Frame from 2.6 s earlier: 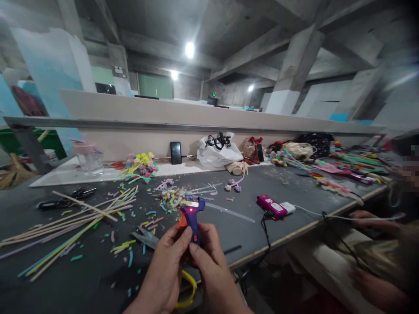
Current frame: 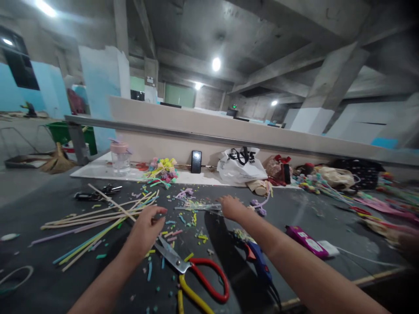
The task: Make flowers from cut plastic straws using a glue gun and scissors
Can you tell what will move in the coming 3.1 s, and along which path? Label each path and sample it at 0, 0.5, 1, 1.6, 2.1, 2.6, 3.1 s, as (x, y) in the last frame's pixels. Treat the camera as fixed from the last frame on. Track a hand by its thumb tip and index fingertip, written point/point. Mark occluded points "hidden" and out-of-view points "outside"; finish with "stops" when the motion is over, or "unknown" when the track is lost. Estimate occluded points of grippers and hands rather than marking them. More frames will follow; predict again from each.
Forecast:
bunch of translucent glue sticks: (202, 207) (193, 199) (192, 209) (204, 206) (211, 198) (197, 243) (190, 238)
left hand: (162, 218)/(165, 212) (154, 220)/(163, 215) (152, 222)/(162, 217) (197, 209)/(198, 206) (207, 204)/(208, 199) (191, 219)/(196, 221) (176, 211)/(176, 205)
right hand: (219, 209)/(219, 204) (212, 195)/(210, 191) (211, 210)/(210, 206) (223, 204)/(216, 208) (210, 207)/(210, 214) (193, 251)/(193, 261) (188, 246)/(191, 247)

